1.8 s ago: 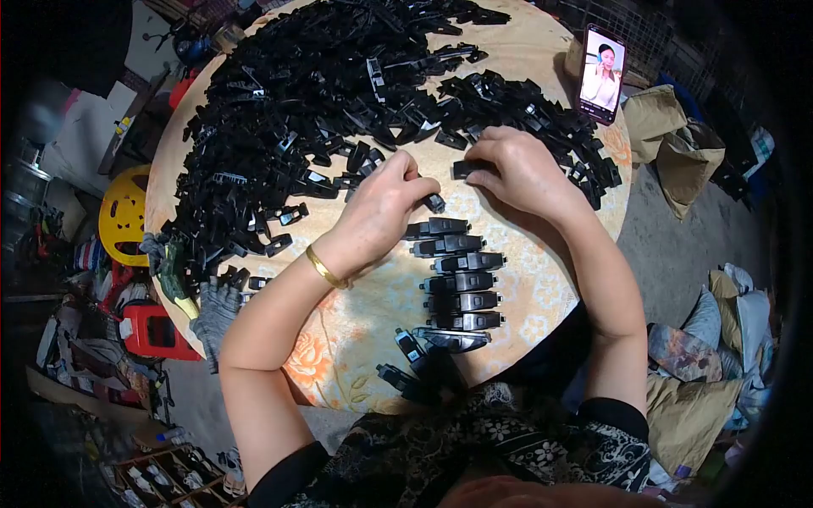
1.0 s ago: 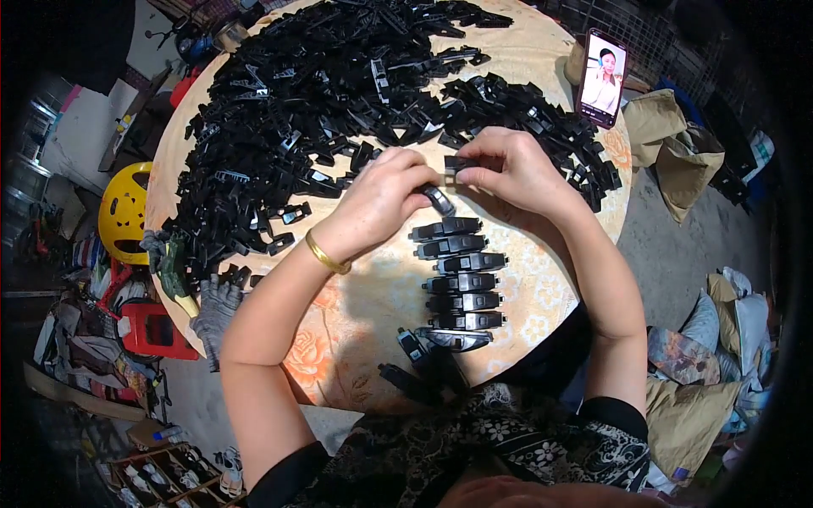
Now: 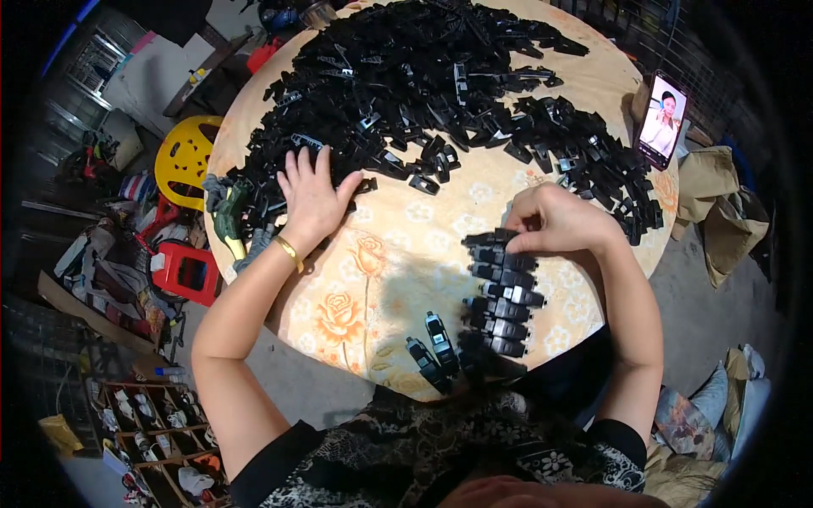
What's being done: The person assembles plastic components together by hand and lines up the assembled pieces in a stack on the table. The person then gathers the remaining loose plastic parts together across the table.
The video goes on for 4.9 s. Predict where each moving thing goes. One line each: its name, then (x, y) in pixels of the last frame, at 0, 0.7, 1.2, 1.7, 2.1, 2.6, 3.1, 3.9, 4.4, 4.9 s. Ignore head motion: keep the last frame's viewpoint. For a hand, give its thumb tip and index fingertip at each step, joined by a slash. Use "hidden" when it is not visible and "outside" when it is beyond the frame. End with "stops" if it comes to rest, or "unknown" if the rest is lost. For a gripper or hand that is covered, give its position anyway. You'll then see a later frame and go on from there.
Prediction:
black plastic assembly: (503, 257) (513, 279) stops
black plastic assembly: (493, 239) (504, 261) stops
black plastic assembly: hidden hidden hidden hidden (514, 202) (481, 152) (494, 200) (493, 203) (489, 235) (489, 235)
left hand: (361, 174)/(326, 145) (514, 118)/(492, 95) (376, 133)/(378, 123) (435, 149)/(430, 131) (488, 215)/(487, 201) (459, 163)/(449, 126) (474, 216)/(468, 200) (487, 218)/(480, 206) (315, 73)/(296, 72) (372, 73)/(348, 62)
right hand: (512, 254)/(516, 235) (498, 191)/(500, 172) (496, 192)/(480, 167) (505, 194)/(492, 175) (529, 202)/(524, 182) (529, 162)/(533, 142) (522, 214)/(521, 194) (511, 221)/(517, 211) (487, 207)/(486, 171) (505, 175)/(504, 157)

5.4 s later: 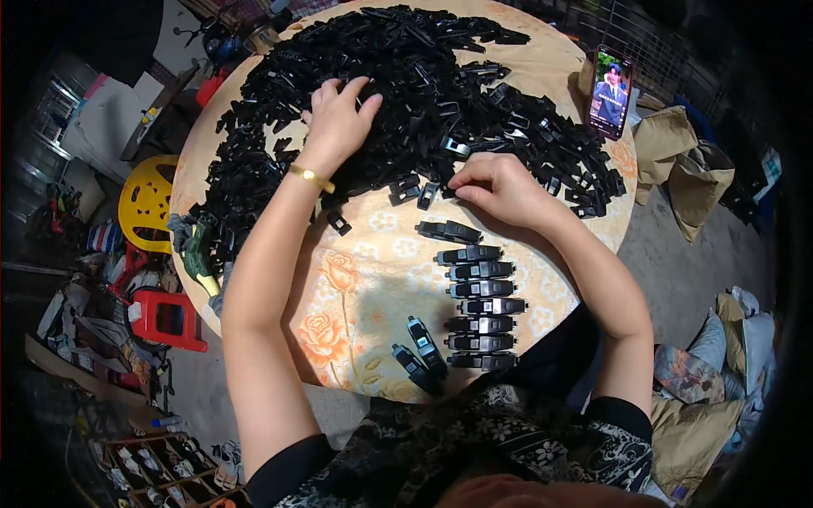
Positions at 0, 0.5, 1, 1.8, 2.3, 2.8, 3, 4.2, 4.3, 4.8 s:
black plastic assembly: hidden hidden (463, 218) (458, 210) (448, 212) (454, 211) (460, 237) (468, 245) stops
black plastic assembly: hidden hidden hidden hidden hidden hidden hidden (429, 197) (436, 183) (453, 213)
left hand: (375, 98)/(357, 77) (400, 169)/(394, 152) (450, 233)/(441, 218) (444, 225)/(439, 212) (441, 219)/(439, 208) (440, 226)/(433, 212) (442, 258)/(435, 239) (426, 191)/(432, 162) (429, 181)/(429, 162) (433, 223)/(429, 207)
right hand: (462, 196)/(455, 181) (475, 181)/(472, 172) (476, 212)/(462, 200) (468, 202)/(451, 193) (462, 226)/(450, 206) (468, 226)/(463, 204) (474, 247)/(472, 232) (481, 203)/(475, 183) (479, 190)/(476, 171) (482, 218)/(478, 198)

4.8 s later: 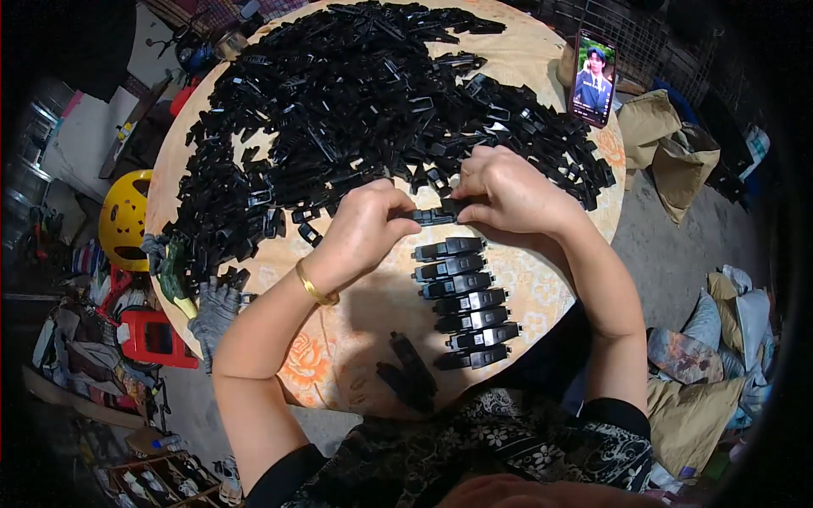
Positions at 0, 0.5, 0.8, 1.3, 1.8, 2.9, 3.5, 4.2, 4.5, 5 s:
black plastic assembly: (433, 217) (436, 215) (438, 215) (447, 262) stops
black plastic assembly: hidden hidden hidden hidden hidden (423, 214) (432, 212) (447, 225) (441, 221) (438, 215)
left hand: (413, 228)/(407, 211) (421, 227)/(412, 212) (427, 227)/(421, 216) (327, 236)/(288, 185) (401, 172)/(387, 138) (410, 230)/(401, 213) (416, 228)/(403, 220) (427, 238)/(425, 226) (424, 232)/(416, 219) (426, 231)/(410, 223)
right hand: (465, 219)/(459, 197) (474, 218)/(468, 198) (460, 225)/(453, 208) (427, 197)/(433, 175) (463, 172)/(455, 153) (450, 215)/(438, 195) (468, 209)/(466, 191) (464, 213)/(464, 198) (475, 203)/(456, 187) (470, 218)/(460, 197)

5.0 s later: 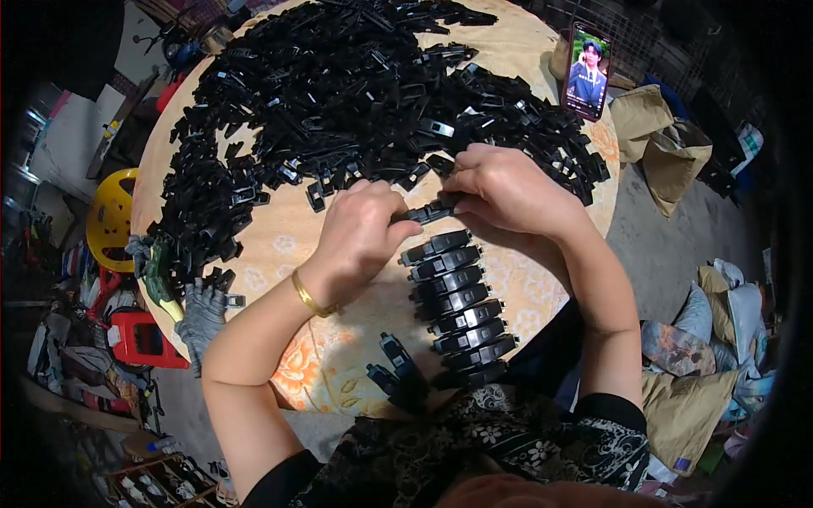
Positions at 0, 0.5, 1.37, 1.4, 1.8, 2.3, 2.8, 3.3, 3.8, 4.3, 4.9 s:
black plastic assembly: (428, 212) (430, 240) (442, 243) stops
black plastic assembly: hidden hidden (403, 203) (404, 206) (421, 208) (407, 208) (422, 205) (420, 207) (417, 208) (429, 251) (429, 251)
left hand: (415, 228)/(398, 219) (402, 220)/(392, 202) (395, 210)/(399, 191) (397, 214)/(399, 196) (405, 221)/(399, 203) (405, 216)/(395, 203) (403, 219)/(393, 204) (404, 223)/(390, 208) (409, 223)/(397, 208) (315, 148)/(305, 135) (401, 225)/(389, 212)
right hand: (461, 214)/(450, 192) (442, 225)/(437, 209) (435, 190)/(427, 185) (436, 191)/(428, 184) (449, 196)/(435, 180) (440, 210)/(426, 199) (449, 203)/(445, 179) (461, 209)/(456, 186) (445, 213)/(435, 189) (416, 195)/(406, 171) (422, 176)/(424, 170)

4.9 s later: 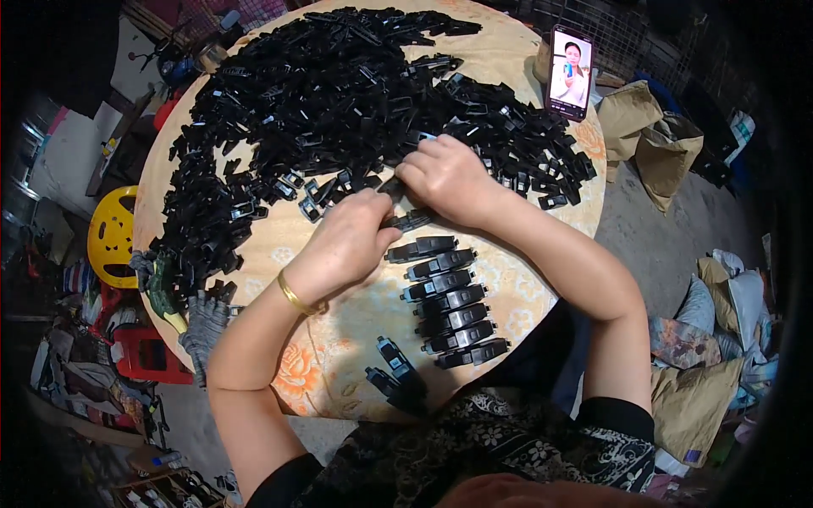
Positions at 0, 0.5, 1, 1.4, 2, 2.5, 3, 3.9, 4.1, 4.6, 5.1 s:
black plastic assembly: (410, 221) (402, 219) (407, 218) (404, 217) (408, 252) stops
black plastic assembly: hidden hidden hidden hidden hidden hidden hidden (406, 218) (410, 218) (417, 271) (417, 271)
left hand: (395, 232)/(383, 221) (399, 227)/(389, 217) (398, 230)/(387, 217) (398, 230)/(387, 219) (299, 151)/(311, 126) (288, 160)/(290, 141) (386, 209)/(403, 188) (390, 229)/(382, 217) (395, 230)/(386, 221) (270, 159)/(261, 154) (331, 150)/(340, 139)
right hand: (413, 185)/(415, 179) (439, 211)/(435, 196) (440, 219)/(432, 194) (443, 222)/(430, 199) (417, 202)/(405, 182) (435, 221)/(431, 207) (421, 245)/(416, 226) (444, 221)/(431, 201) (435, 225)/(424, 205) (429, 195)/(428, 176) (433, 213)/(426, 190)

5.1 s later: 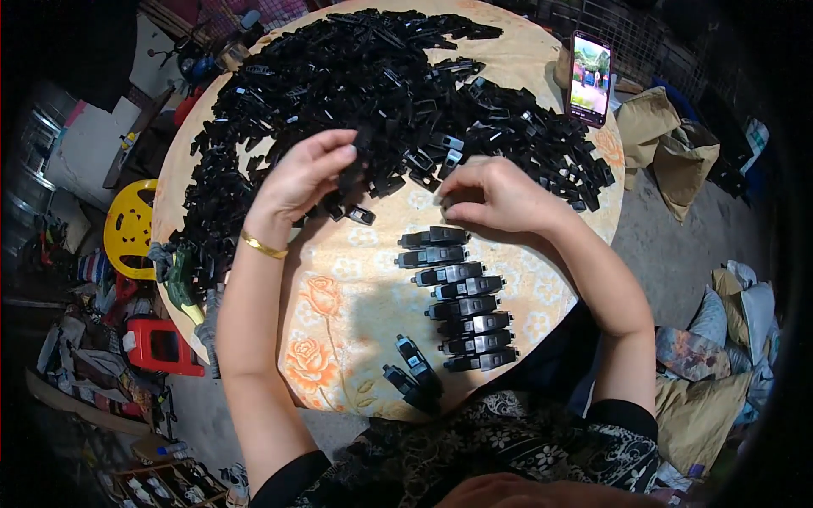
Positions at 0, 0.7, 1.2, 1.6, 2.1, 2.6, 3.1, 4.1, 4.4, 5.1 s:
black plastic assembly: (356, 163) (426, 212) (434, 248) (435, 255) stops
black plastic assembly: hidden hidden hidden hidden (436, 220) (433, 214) (439, 240) stops
black plastic part: hidden hidden hidden hidden hidden hidden hidden (386, 159) (409, 198) (424, 209)
left hand: (355, 149)/(364, 139) (413, 228)/(405, 216) (418, 229)/(414, 218) (361, 123)/(352, 107) (413, 223)/(414, 211) (415, 226)/(411, 213) (352, 147)/(353, 134) (378, 177)/(375, 152) (417, 212)/(415, 180) (414, 221)/(408, 206)
right hand: (454, 215)/(447, 192) (461, 214)/(452, 196) (450, 242)/(448, 226) (432, 195)/(434, 184) (436, 192)/(422, 165) (460, 217)/(451, 197) (441, 191)/(444, 165) (430, 202)/(430, 182) (442, 197)/(433, 175) (480, 198)/(465, 177)

